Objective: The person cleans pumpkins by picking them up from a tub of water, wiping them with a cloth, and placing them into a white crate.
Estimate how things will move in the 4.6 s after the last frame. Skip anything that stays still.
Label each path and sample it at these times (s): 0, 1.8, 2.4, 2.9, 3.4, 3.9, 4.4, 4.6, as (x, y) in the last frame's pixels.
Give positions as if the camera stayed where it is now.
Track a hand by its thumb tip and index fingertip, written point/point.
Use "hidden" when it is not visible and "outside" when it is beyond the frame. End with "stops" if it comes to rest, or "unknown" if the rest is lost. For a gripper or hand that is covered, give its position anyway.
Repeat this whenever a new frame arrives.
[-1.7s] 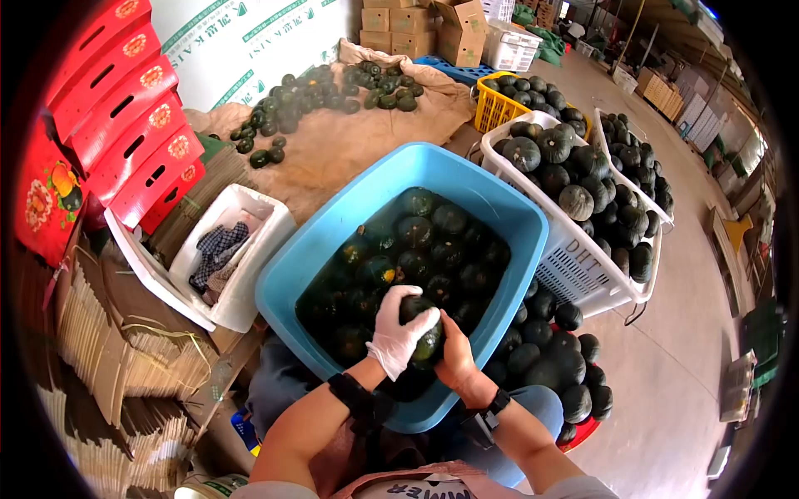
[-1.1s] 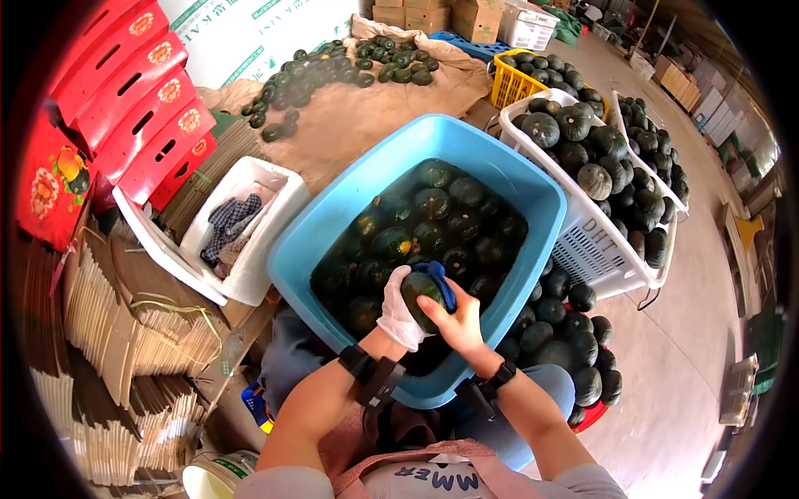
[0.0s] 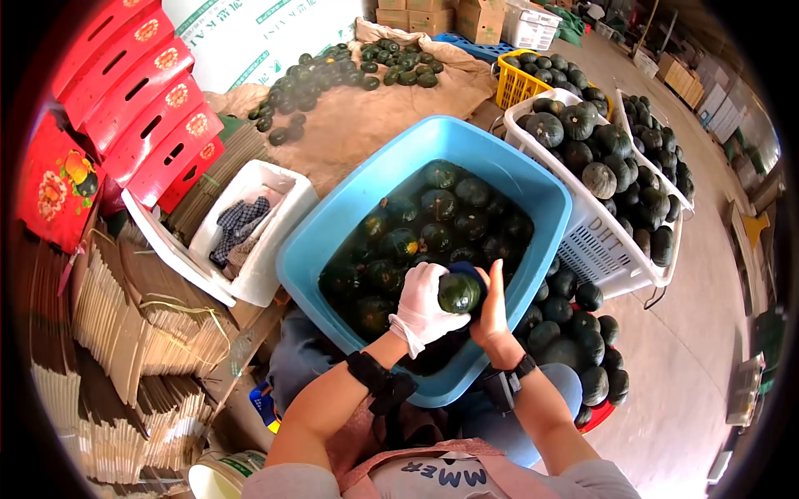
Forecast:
blue cloth: (467, 272) (440, 230) (439, 273) (445, 271) (452, 268) (470, 305) (450, 342) (436, 343)
green pumpkin with orange spot: hidden hidden (434, 300) (451, 283) (454, 295) (457, 280) (456, 303) (438, 284)
left hand: (460, 307)/(448, 274) (411, 230)/(426, 231) (447, 276)/(441, 267) (458, 281)/(452, 262) (466, 311)/(449, 272) (468, 277)/(451, 250) (463, 319)/(446, 270) (441, 288)/(426, 254)
right hand: (498, 258)/(458, 265) (434, 240)/(434, 242) (456, 262)/(431, 268) (484, 249)/(458, 259) (478, 257)/(452, 265) (487, 261)/(462, 258) (483, 289)/(452, 282) (465, 294)/(431, 302)

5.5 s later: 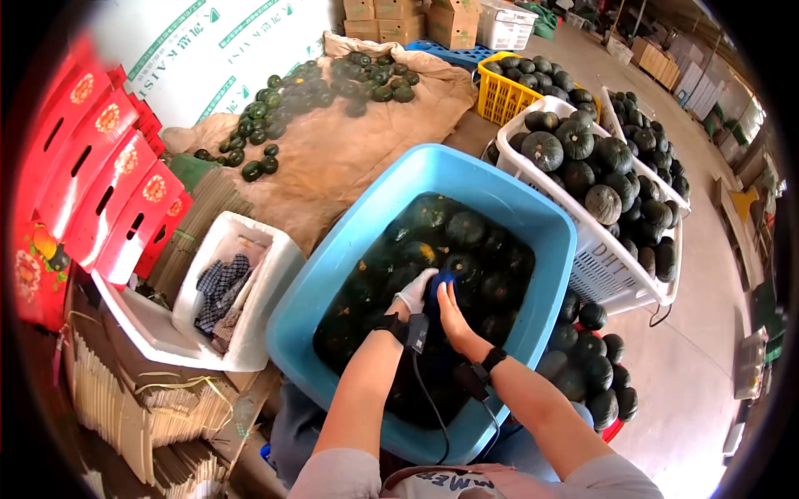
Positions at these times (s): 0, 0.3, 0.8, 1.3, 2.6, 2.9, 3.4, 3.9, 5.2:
blue cloth: (439, 287) (456, 282) hidden hidden (467, 344) (495, 340) (462, 371) (436, 393) (422, 314)
dark green pumpkin: hidden (442, 309) (426, 343) (429, 343) (399, 342) (429, 345) (441, 360) (354, 265) (419, 128)
left hand: (437, 266)/(446, 276) (451, 300)/(462, 304) (476, 388)/(463, 346) (476, 385)/(455, 330) (477, 368)/(471, 343) (474, 388)/(473, 341) (488, 400)/(472, 361) (377, 307)/(375, 255) (415, 306)/(421, 300)
right hand: (443, 280)/(449, 280) (472, 272)/(446, 284) (488, 340)/(464, 341) (466, 345)/(448, 347) (492, 330)/(456, 340) (531, 327)/(483, 341) (503, 355)/(460, 351) (440, 375)/(438, 368) (416, 338)/(419, 310)

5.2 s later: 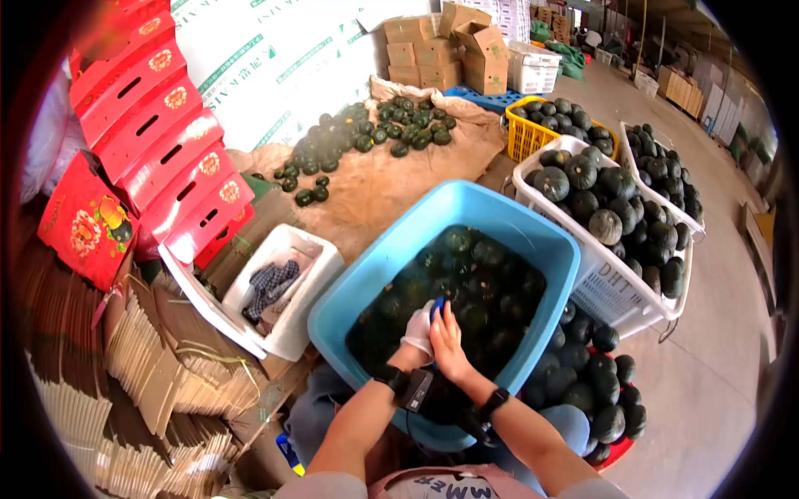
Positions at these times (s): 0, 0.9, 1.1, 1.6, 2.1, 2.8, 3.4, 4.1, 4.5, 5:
blue cloth: (438, 307) (465, 373) (468, 360) (451, 325) (463, 353) (420, 314) (450, 337) (456, 307) (443, 321) (474, 344)
dark green pumpkin: hidden (458, 337) (445, 329) (439, 339) (388, 213) hidden hidden hidden hidden hidden
dark green pumpkin: hidden hidden hidden hidden hidden (414, 310) (441, 322) (444, 322) (437, 313) (461, 334)
left hand: (436, 308)/(441, 304) (447, 326)/(460, 321) (440, 315)/(449, 314) (435, 312)/(452, 318) (382, 225)/(394, 237) (409, 288)/(423, 297) (422, 299)/(441, 301) (423, 301)/(440, 301) (414, 298)/(438, 299) (436, 308)/(447, 301)
right hand: (431, 325)/(437, 306) (485, 316)/(464, 322) (483, 323)/(479, 332) (440, 348)/(441, 325) (467, 322)/(483, 314) (429, 323)/(421, 312) (450, 307)/(445, 300) (461, 309)/(458, 296) (440, 341)/(441, 315) (483, 298)/(460, 306)

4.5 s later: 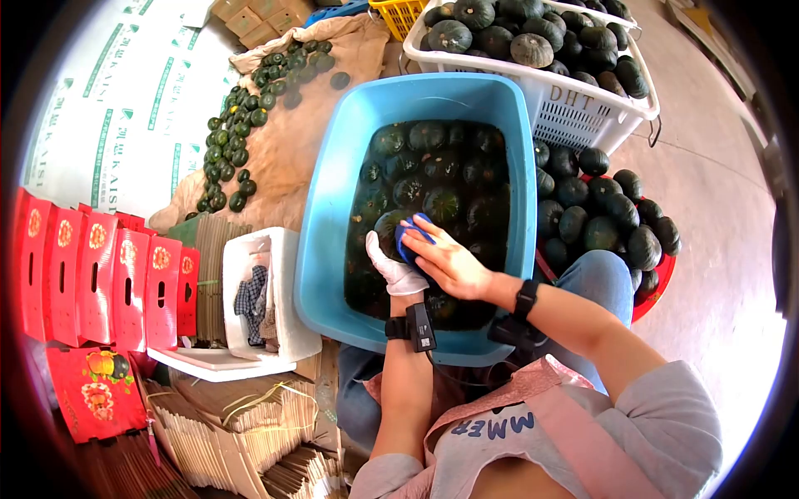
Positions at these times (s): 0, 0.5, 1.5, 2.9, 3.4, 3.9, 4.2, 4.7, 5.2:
blue cloth: (411, 236) (460, 238) (468, 242) (422, 210) (416, 218) (408, 228) (456, 264) (459, 255) (424, 246)
dark green pumpkin: (396, 235) (435, 238) (449, 239) hidden (259, 160) stops
dark green pumpkin: hidden hidden hidden (407, 235) (431, 256) (401, 249) (427, 243) (427, 230) (416, 251)
left hand: (370, 229)/(394, 215) (395, 227)/(404, 212) (446, 229)/(435, 210) (391, 217)/(407, 215) (393, 231)/(414, 217) (367, 238)/(394, 220) (420, 228)/(408, 216) (382, 238)/(408, 211) (389, 232)/(411, 229)
right hand: (420, 258)/(405, 231) (441, 186)/(421, 208) (456, 197)/(437, 213) (419, 213)/(418, 210) (396, 230)/(397, 228) (412, 249)/(405, 225) (416, 192)/(407, 225) (437, 198)/(431, 203) (414, 284)/(402, 259)

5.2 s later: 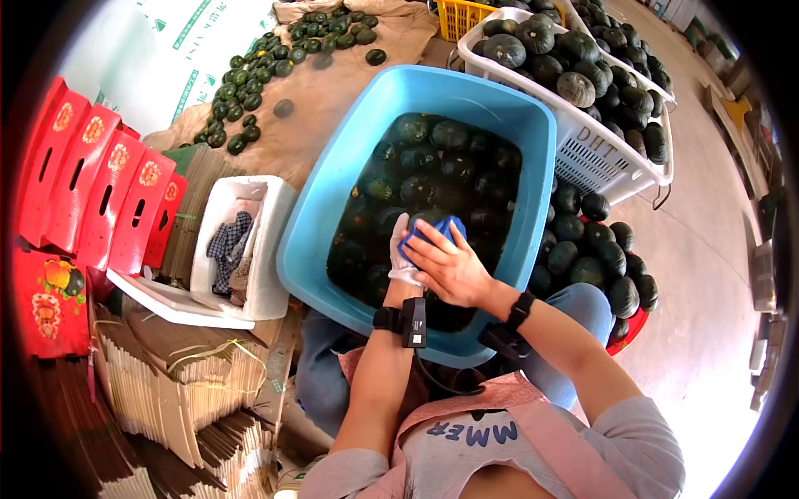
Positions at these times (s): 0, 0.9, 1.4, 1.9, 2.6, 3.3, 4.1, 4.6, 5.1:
blue cloth: (437, 233) (464, 243) (447, 220) (391, 229) (429, 205) (460, 269) (445, 234) (438, 218) (430, 204)
dark green pumpkin: (424, 237) (296, 91) (322, 88) (369, 65) stops
dark green pumpkin: hidden hidden hidden (399, 256) (415, 241) (434, 233) (419, 247) (408, 209) (308, 74)
left hand: (399, 212)/(424, 214) (408, 212)/(388, 186) (413, 229)/(400, 221) (404, 232)/(413, 230) (387, 216)/(423, 210) (387, 216)/(415, 201) (383, 219)/(423, 206) (374, 177)/(396, 174) (387, 120)/(388, 122)
right hand: (418, 268)/(410, 240) (461, 209)/(456, 199) (443, 202)/(441, 204) (399, 258)/(382, 230) (431, 241)/(418, 214) (453, 200)/(434, 206) (417, 246)/(408, 232) (444, 192)/(433, 217) (436, 218)/(446, 206)

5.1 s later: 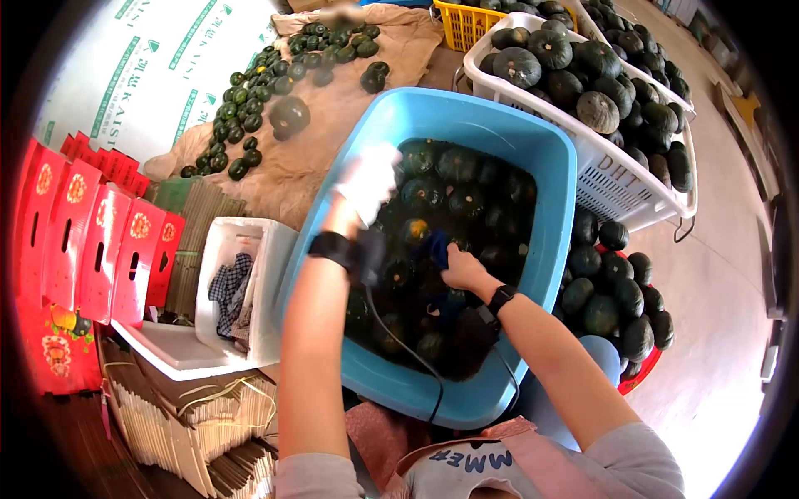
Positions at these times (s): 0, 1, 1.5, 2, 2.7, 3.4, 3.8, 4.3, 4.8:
blue cloth: (436, 249) (426, 304) (437, 290) (437, 305) (423, 302) (485, 335) (506, 322) (500, 333) (459, 387)
green pumpkin with orange patch: hidden (411, 304) (427, 310) (419, 323) (440, 322) (463, 321) (474, 338) (473, 336) (460, 343)
left hand: (382, 165)/(384, 166) (383, 278)/(417, 271) (420, 291)/(421, 282) (401, 294)/(400, 286) (452, 311)/(427, 298) (422, 307)/(445, 298) (489, 336)/(469, 321) (468, 335)/(443, 311) (471, 365)/(457, 318)
right hand: (442, 266)/(453, 250) (422, 332)/(422, 307) (437, 265)/(435, 267) (425, 317)/(433, 312) (424, 332)/(424, 308) (494, 294)/(463, 298) (495, 309)/(464, 312) (497, 304)/(470, 302) (475, 316)/(440, 331)

